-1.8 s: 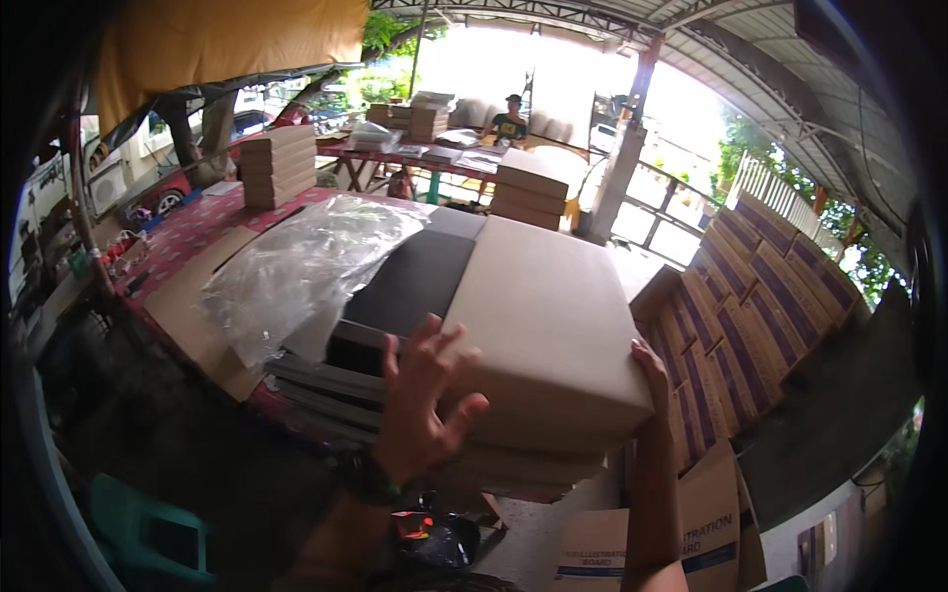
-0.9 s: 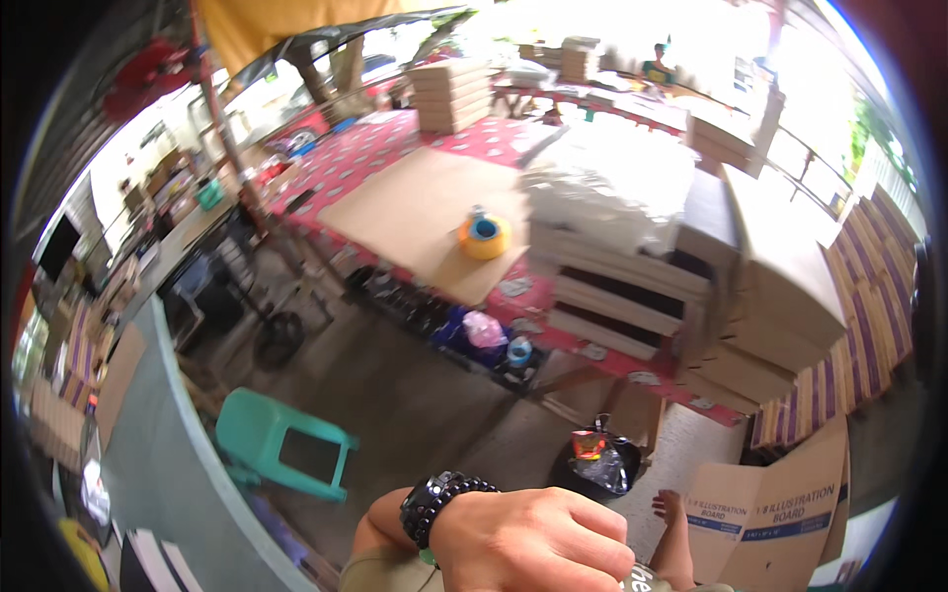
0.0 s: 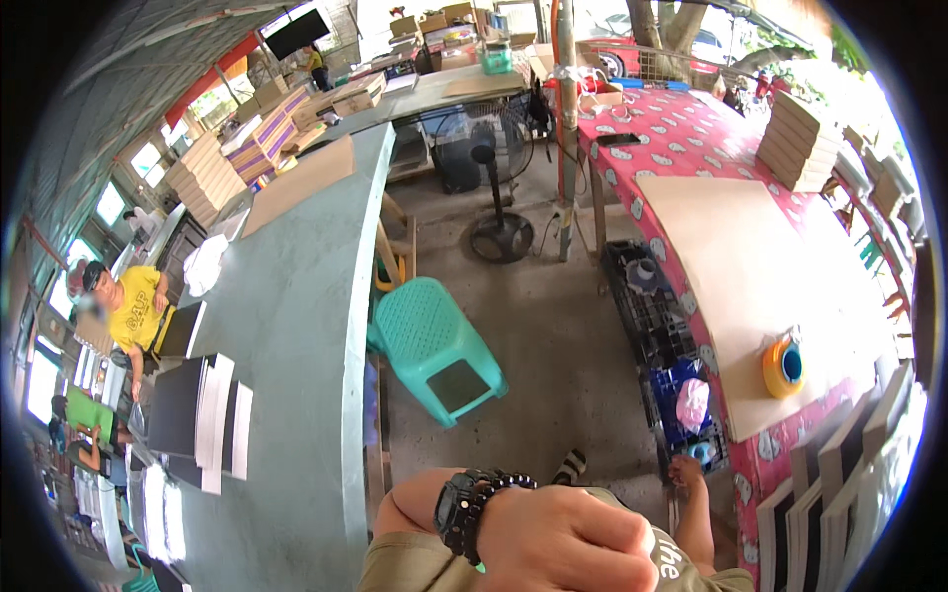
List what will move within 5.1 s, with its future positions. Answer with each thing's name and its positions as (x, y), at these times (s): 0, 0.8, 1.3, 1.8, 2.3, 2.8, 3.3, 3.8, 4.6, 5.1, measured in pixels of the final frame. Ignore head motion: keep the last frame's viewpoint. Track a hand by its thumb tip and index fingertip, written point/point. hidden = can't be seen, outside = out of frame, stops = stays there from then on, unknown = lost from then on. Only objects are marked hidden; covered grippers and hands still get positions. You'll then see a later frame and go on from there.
large brown kraft paper sheet: (748, 289) (748, 289) (748, 289) (765, 257) (746, 274) (711, 262) (717, 264) (717, 264) (745, 283) (749, 278)
tape roll with blue dispenser: (784, 366) (784, 366) (784, 366) (784, 366) (784, 366) (784, 366) (774, 305) (805, 407) (814, 390) (814, 390)
left hand: (658, 591)/outside (563, 203)/(550, 215) (655, 190)/(657, 177) (663, 194)/(660, 184) (649, 193)/(644, 188) (613, 161)/(615, 155) (659, 239)/(671, 231) (656, 231)/(663, 217) (703, 289)/(712, 291) (686, 277)/(696, 275)
right hand: (674, 459)/(672, 457) (749, 301)/(750, 296) (751, 389)/(778, 391) (776, 442)/(788, 457) (760, 444)/(769, 455) (750, 355)/(772, 365) (753, 311)/(763, 321) (777, 396)/(797, 405) (763, 361)/(751, 362) (748, 321)/(751, 326)

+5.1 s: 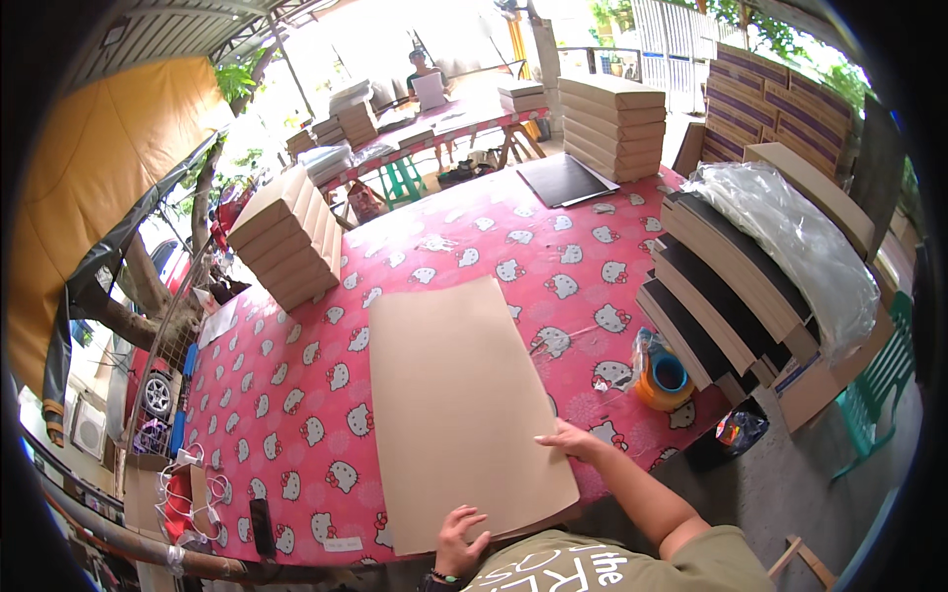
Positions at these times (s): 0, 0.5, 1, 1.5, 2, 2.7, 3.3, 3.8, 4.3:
large brown kraft paper sheet: (462, 410) (462, 347) (547, 286) (580, 257) (590, 239) (577, 251) stops
tape roll with blue dispenser: (662, 377) (662, 377) (662, 377) (662, 377) (662, 377) (653, 363) (590, 263) (577, 268) (577, 268)
left hand: (490, 534)/(486, 519) (445, 513)/(439, 499) (453, 503)/(446, 490) (458, 498)/(450, 486) (459, 497)/(449, 486) (458, 509)/(447, 498) (462, 501)/(452, 494) (450, 499)/(440, 499) (443, 493)/(438, 504)
right hand: (535, 438)/(532, 425) (526, 367)/(523, 348) (587, 319)/(591, 307) (613, 245)/(618, 232) (600, 283)/(610, 280) (635, 362)/(657, 348) (590, 283)/(595, 262) (469, 445)/(457, 436) (489, 546)/(481, 539)

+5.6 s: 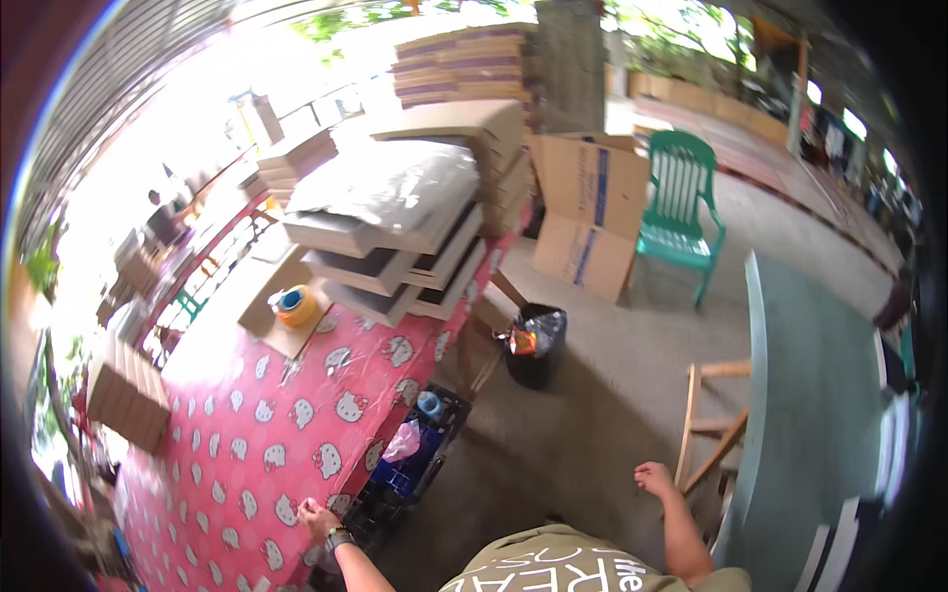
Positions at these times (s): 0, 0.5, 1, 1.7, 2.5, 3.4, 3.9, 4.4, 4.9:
bundle of white translucent plastic bags: (378, 192) (378, 192) (309, 356) (323, 434) (342, 442) (319, 291) (336, 379) stops
clear plastic wrapper: (378, 192) (378, 192) (314, 355) (323, 434) (339, 442) (263, 482) (236, 474) (260, 433) (285, 436)
left hand: (308, 500)/(305, 502) (294, 508)/(290, 505) (262, 447)/(290, 437) (327, 466)/(339, 464) (268, 448)/(273, 449) (238, 537)/(235, 543) (233, 517)/(235, 509) (195, 488)/(180, 481) (290, 450)/(300, 435)
right hand: (636, 475)/(635, 471) (399, 231)/(391, 202) (283, 451)/(274, 450) (359, 428)/(374, 435) (369, 420)/(379, 411) (310, 291)/(316, 279) (312, 469)/(288, 419) (309, 418)/(303, 414) (304, 454)/(291, 423)

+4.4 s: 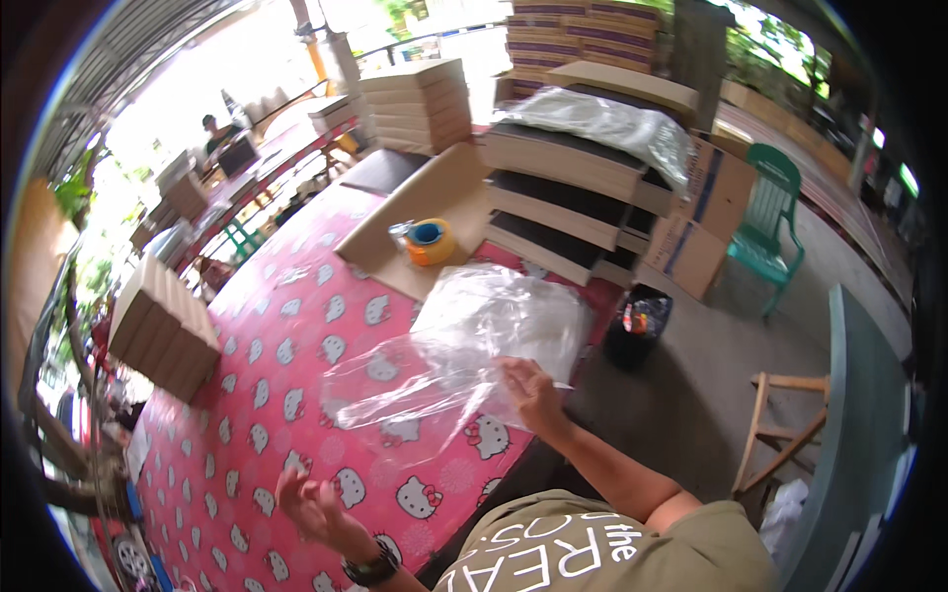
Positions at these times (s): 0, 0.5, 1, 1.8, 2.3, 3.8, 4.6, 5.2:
bundle of white translucent plastic bags: (501, 326) (501, 326) (501, 326) (501, 326) (501, 326) (477, 334) (475, 374) (468, 369)
clear plastic wrapper: (422, 392) (512, 398) (664, 347) (633, 315) (653, 295) hidden hidden hidden
left hand: (325, 479)/(291, 467) (475, 417)/(478, 397) (598, 335)/(594, 316) (571, 332)/(555, 329) (601, 317)/(587, 316) (421, 386)/(448, 369) (432, 453)/(416, 444) (424, 444)/(384, 430)
right hand: (505, 377)/(496, 371) (531, 426)/(524, 384) (648, 388)/(646, 366) (621, 343)/(620, 344) (626, 339)/(621, 337) (489, 429)/(471, 421) (543, 322)/(549, 310) (532, 318)/(534, 315)

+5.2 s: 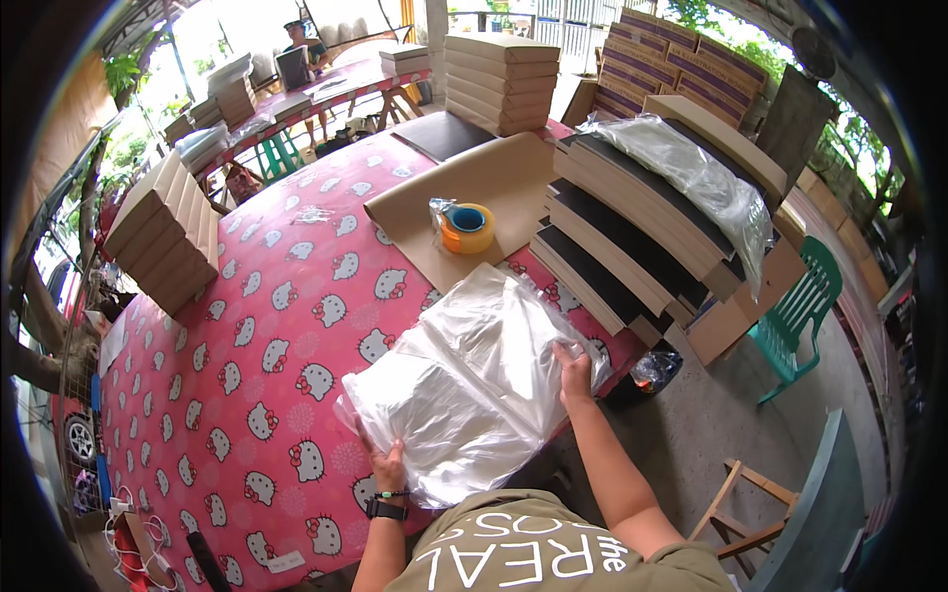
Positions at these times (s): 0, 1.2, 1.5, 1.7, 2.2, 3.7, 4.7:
left hand: (397, 441)/(360, 414) (379, 429)/(385, 419) (394, 425)/(391, 422) (385, 428)/(391, 427) (401, 432)/(406, 439) (403, 425)/(401, 426) (449, 453)/(429, 443)
right hand: (550, 348)/(552, 345) (460, 451)/(449, 442) (470, 418)/(470, 386) (464, 422)/(461, 392) (566, 341)/(573, 332) (485, 398)/(487, 365) (514, 340)/(517, 320)

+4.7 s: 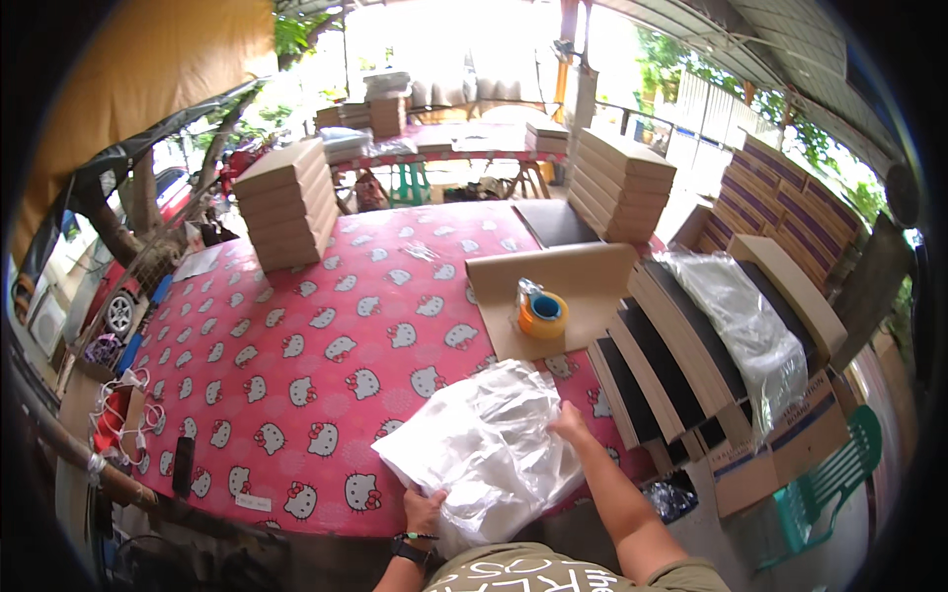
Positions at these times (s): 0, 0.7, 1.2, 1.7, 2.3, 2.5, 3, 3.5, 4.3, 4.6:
tape roll with blue dispenser: (542, 312) (542, 312) (542, 312) (542, 312) (542, 312) (542, 312) (542, 312) (546, 313) (546, 319) (516, 318)
bundle of white translucent plastic bags: (484, 444) (404, 448) (405, 451) (434, 466) (440, 459) (440, 456) (444, 456) (444, 465) (513, 444) (516, 444)
left hand: (445, 490)/(433, 475) (366, 516)/(345, 507) (344, 439)/(316, 422) (422, 426)/(398, 400) (429, 445)/(415, 432) (424, 445)/(409, 432) (421, 444)/(397, 419) (413, 437)/(406, 434) (476, 403)/(468, 409) (470, 397)/(458, 399)
right hand: (547, 426)/(557, 410) (455, 387)/(459, 371) (519, 414)/(524, 404) (537, 428)/(538, 428) (559, 355)/(544, 359) (539, 353)/(531, 356) (549, 343)/(540, 347) (533, 343)/(531, 341) (536, 359)/(536, 357) (495, 361)/(496, 364)

